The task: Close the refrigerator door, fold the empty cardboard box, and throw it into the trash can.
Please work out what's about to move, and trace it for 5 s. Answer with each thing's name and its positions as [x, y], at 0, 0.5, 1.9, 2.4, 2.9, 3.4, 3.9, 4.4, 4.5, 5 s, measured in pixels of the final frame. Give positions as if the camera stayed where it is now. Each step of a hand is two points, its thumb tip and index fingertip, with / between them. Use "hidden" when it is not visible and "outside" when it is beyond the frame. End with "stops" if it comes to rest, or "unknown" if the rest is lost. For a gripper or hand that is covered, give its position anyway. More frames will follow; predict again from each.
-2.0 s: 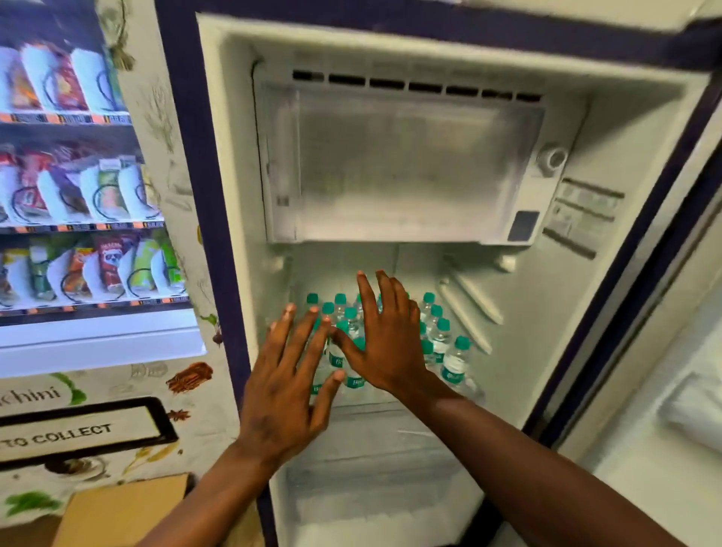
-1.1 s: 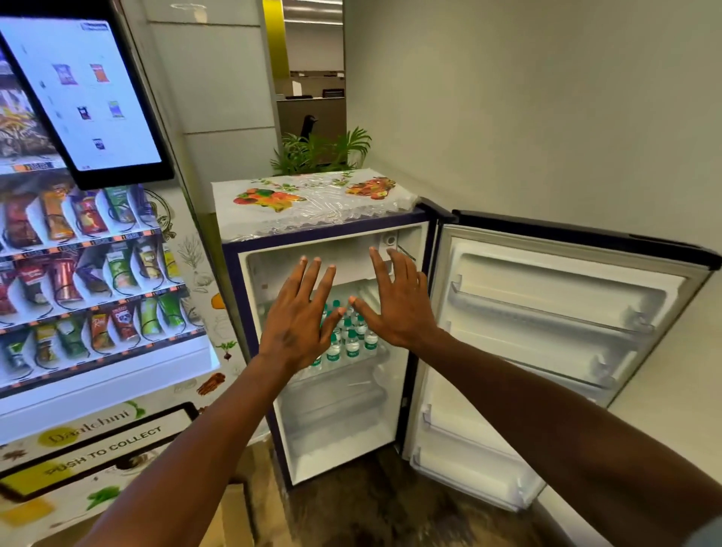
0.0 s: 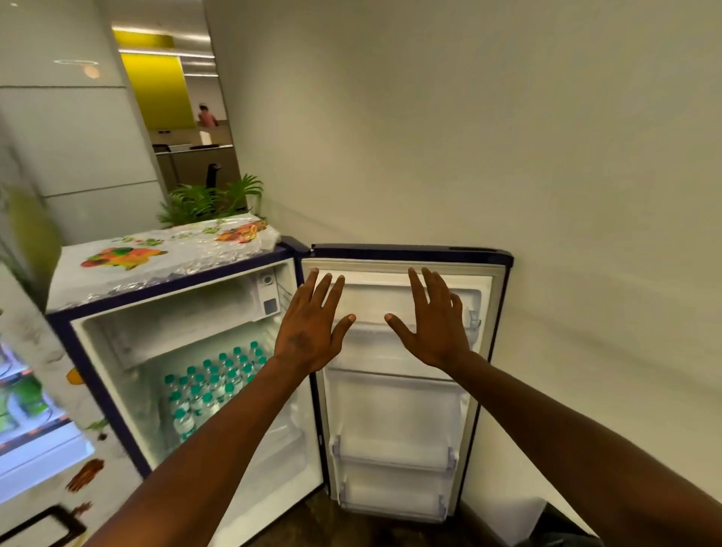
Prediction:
purple refrigerator door: [400, 389] [400, 389] [389, 391] [362, 428] [305, 443] [267, 428] [244, 418] [246, 403] [243, 401] [247, 389]
left hand: [352, 311]/[339, 274] [398, 260]/[394, 232] [501, 322]/[490, 303] [457, 357]/[436, 347] [327, 380]/[303, 388] [181, 388]/[180, 373] [138, 351]/[128, 357] [136, 339]/[116, 331] [145, 344]/[113, 326] [144, 335]/[98, 304]
right hand: [392, 312]/[417, 270] [425, 271]/[449, 244] [490, 275]/[483, 293] [422, 322]/[414, 307] [314, 364]/[299, 346] [210, 364]/[206, 327] [172, 343]/[166, 312] [162, 342]/[163, 291] [158, 343]/[162, 290] [150, 331]/[155, 275]

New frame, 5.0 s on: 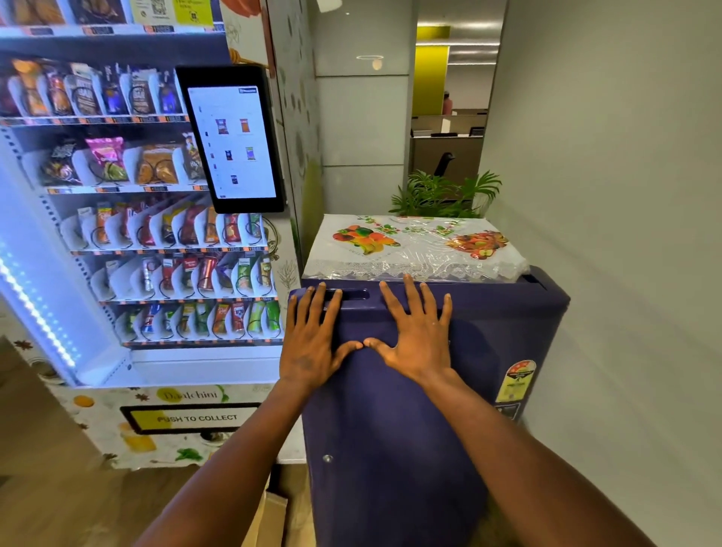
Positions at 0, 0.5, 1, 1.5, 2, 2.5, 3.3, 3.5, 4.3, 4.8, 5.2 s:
purple refrigerator door: [417, 414] [422, 406] [419, 401] [432, 537] stops
printed cardboard box: [266, 522] [266, 522] [266, 522] [266, 522] [266, 522] [266, 522] [266, 522] [266, 522] outside outside outside
left hand: [359, 338]/[334, 292] [359, 328]/[333, 284] [357, 324]/[333, 281] [346, 324]/[332, 282] [229, 440]/[210, 397] [127, 509]/[109, 471] [131, 524]/[115, 510] [144, 538]/[132, 526] outside outside [169, 532]/[167, 533]
right hand: [366, 338]/[388, 282] [368, 339]/[387, 276] [368, 335]/[386, 274] [367, 337]/[390, 271] [265, 417]/[285, 350] [183, 479]/[205, 413] [179, 523]/[199, 488] [181, 541]/[200, 510] outside outside/[183, 534] [196, 471]/[209, 457]

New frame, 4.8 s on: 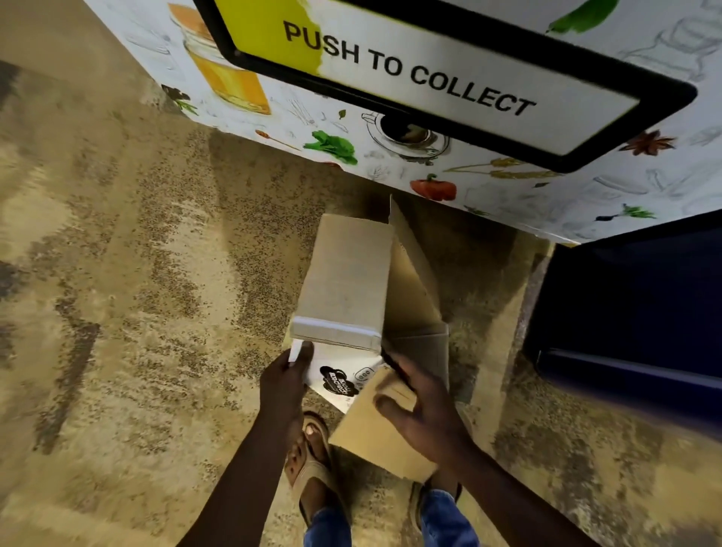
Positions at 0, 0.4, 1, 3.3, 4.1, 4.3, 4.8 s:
left hand: [313, 347]/[315, 348] [359, 346]/[353, 345] [374, 384]/[377, 384] unknown
right hand: [377, 388]/[383, 351] [495, 291]/[522, 248] [448, 359]/[450, 296] unknown

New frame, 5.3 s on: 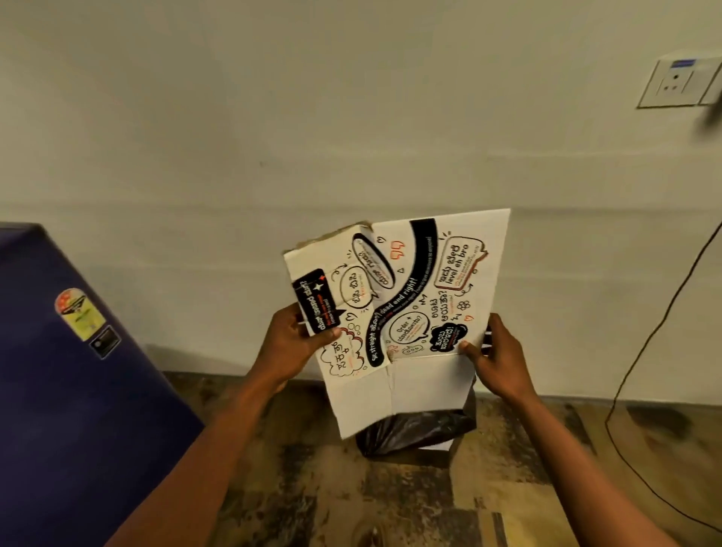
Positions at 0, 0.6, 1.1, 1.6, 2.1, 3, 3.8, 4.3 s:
printed cardboard box: [397, 316] [435, 314] [426, 324] [420, 320] [416, 333] [433, 327] [419, 367] [417, 368]
left hand: [337, 335]/[330, 316] [400, 322]/[388, 305] [394, 334]/[384, 325] [393, 336]/[386, 332] [387, 342]/[390, 331] [421, 343]/[420, 336] [401, 373]/[396, 372] [391, 356]/[376, 343]
right hand: [461, 343]/[472, 319] [494, 325]/[497, 309] [469, 320]/[463, 307] [447, 309]/[447, 293] [443, 319]/[448, 311] [455, 311]/[467, 313] [436, 362]/[440, 358] [436, 368]/[435, 358]

